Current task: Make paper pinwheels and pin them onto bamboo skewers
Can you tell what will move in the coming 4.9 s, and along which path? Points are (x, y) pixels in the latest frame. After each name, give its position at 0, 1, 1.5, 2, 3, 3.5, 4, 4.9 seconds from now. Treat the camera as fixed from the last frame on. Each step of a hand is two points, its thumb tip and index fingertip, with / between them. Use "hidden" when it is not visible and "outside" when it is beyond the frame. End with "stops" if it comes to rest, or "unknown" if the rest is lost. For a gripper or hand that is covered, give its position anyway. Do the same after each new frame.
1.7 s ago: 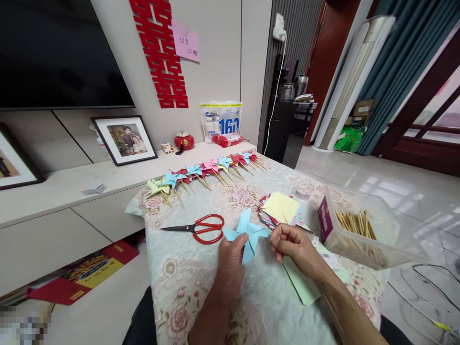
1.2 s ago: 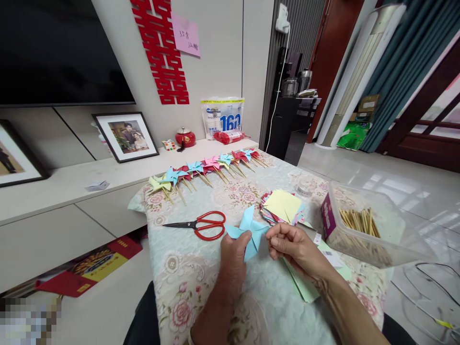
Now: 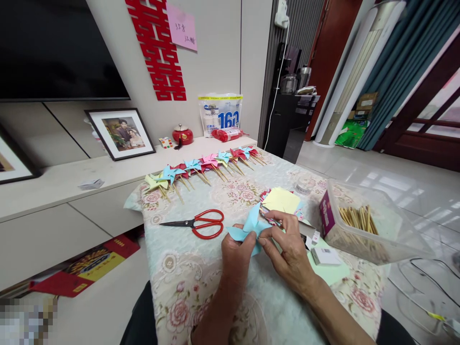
light blue paper pinwheel: (251, 227) (255, 232) (255, 231) (255, 231) (255, 233) stops

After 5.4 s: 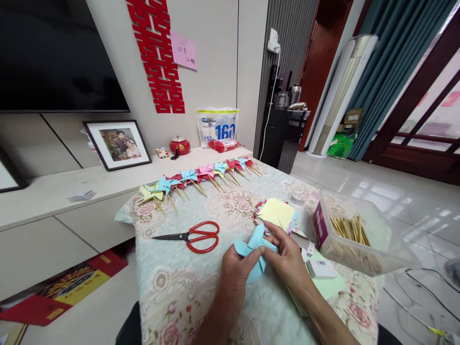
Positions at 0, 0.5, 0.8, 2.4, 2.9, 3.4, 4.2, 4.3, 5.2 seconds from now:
light blue paper pinwheel: (255, 249) (253, 246) (252, 244) (256, 250) (229, 237) (230, 236) (248, 245) (252, 240) (244, 291)
bamboo skewer: hidden hidden hidden (353, 194) (250, 271) (228, 277) (237, 272) (238, 271) (241, 253)
left hand: (264, 248)/(260, 245) (258, 244)/(256, 239) (257, 245)/(254, 244) (259, 249)/(261, 244) (233, 237)/(235, 232) (233, 234)/(234, 234) (244, 241)/(245, 242) (233, 237)/(243, 240) (237, 236)/(236, 230)
right hand: (260, 245)/(263, 224) (267, 243)/(264, 228) (327, 208)/(324, 207) (347, 185)/(347, 184) (241, 243)/(244, 246) (250, 249)/(244, 230) (252, 242)/(256, 247) (256, 239)/(257, 242) (248, 289)/(245, 285)

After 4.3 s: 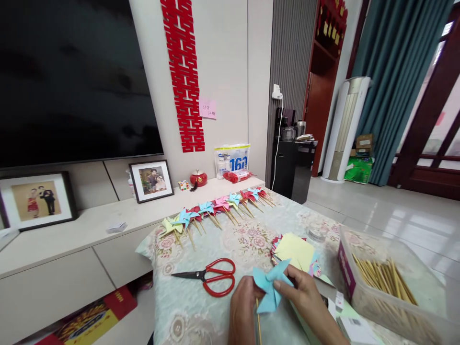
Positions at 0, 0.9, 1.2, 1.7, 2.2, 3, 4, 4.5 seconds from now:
light blue paper pinwheel: (271, 284) outside (277, 324) (280, 301) (285, 307) (282, 308) (282, 311) (281, 312)
bamboo skewer: (258, 321) (261, 299) (251, 303) (261, 291) (266, 298) (262, 300) (261, 302) (260, 305)
left hand: (251, 278)/(261, 283) (255, 278)/(254, 270) (254, 278)/(254, 271) (267, 289)/(266, 283) (273, 296)/(274, 291) (273, 294)/(272, 296) (272, 295)/(270, 298) (270, 297)/(271, 299)
right hand: (274, 282)/(276, 286) outside/(267, 339) (280, 323)/(271, 308) (280, 297)/(280, 300) (281, 291)/(278, 298) (280, 293)/(276, 301) stops

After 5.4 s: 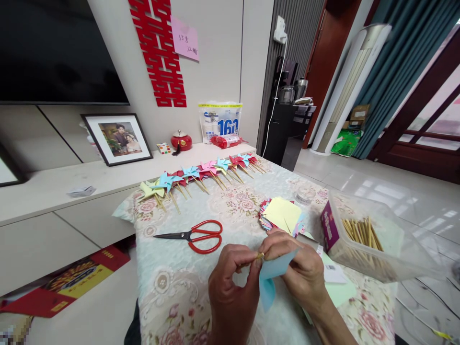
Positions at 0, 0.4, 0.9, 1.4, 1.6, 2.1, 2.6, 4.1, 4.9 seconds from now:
light blue paper pinwheel: (272, 272) (272, 273) (271, 274) (272, 274) (273, 272) (273, 270) (274, 270) (261, 250) (256, 243)
bamboo skewer: (244, 266) (243, 268) (243, 270) (235, 272) (235, 272) (234, 274) (234, 275) (254, 266) (248, 291)
left hand: (256, 258)/(259, 262) (255, 260)/(258, 262) (255, 262)/(260, 262) (254, 266)/(261, 262) (253, 268)/(260, 262) (253, 268)/(261, 261) (253, 271)/(264, 260) (265, 272)/(263, 255) (259, 272)/(259, 253)
right hand: (270, 256)/(267, 265) (270, 257)/(266, 267) (268, 256)/(265, 265) (269, 254)/(262, 257) (269, 253)/(263, 257) (269, 253)/(261, 253) (270, 254)/(262, 257) (263, 245)/(266, 251) (272, 241)/(260, 232)

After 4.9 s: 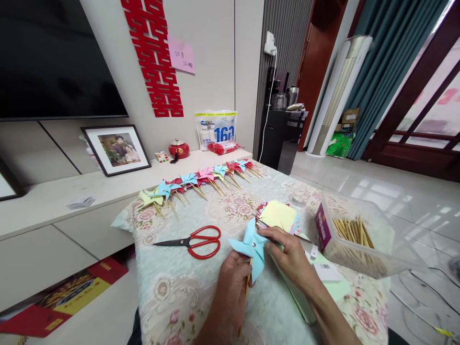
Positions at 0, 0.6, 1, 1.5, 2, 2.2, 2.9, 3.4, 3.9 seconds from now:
light blue paper pinwheel: (252, 245) (243, 236) (250, 238) (244, 237) (253, 241) (253, 243) (234, 231) (211, 225) (216, 224)
bamboo skewer: (246, 291) (245, 285) (249, 287) (247, 283) (255, 290) (253, 288) (242, 273) (227, 256) (228, 253)
small metal thumbtack: (254, 245) (243, 236) (251, 238) (244, 237) (255, 240) (255, 243) (235, 230) (211, 225) (215, 223)
left hand: (256, 272)/(256, 255) (252, 256)/(247, 246) (258, 258)/(253, 245) (253, 255)/(245, 241) (262, 261)/(256, 248) (260, 259)/(254, 245) (244, 247)/(236, 233) (222, 242)/(213, 235) (222, 244)/(215, 236)
right hand: (268, 243)/(256, 235) (261, 237)/(261, 247) (259, 241)/(257, 245) (265, 234)/(267, 227) (255, 246)/(258, 218) (260, 243)/(258, 222) (259, 242)/(256, 242) (241, 287)/(243, 286) (233, 276)/(244, 280)

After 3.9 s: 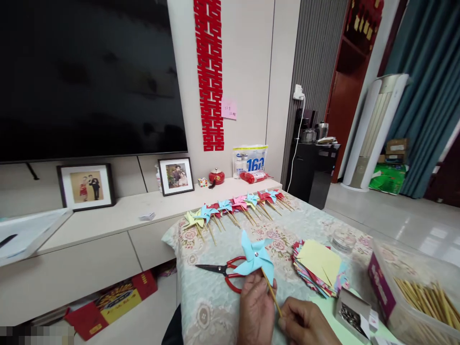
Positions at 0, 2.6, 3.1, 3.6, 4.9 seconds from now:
light blue paper pinwheel: (256, 255) (223, 208) stops
bamboo skewer: (270, 289) (233, 220) (229, 223) stops
right hand: (275, 319)/(286, 328) (230, 232)/(233, 233) (225, 227)/(226, 230) (269, 271)/(266, 270) (341, 286)/(325, 263)

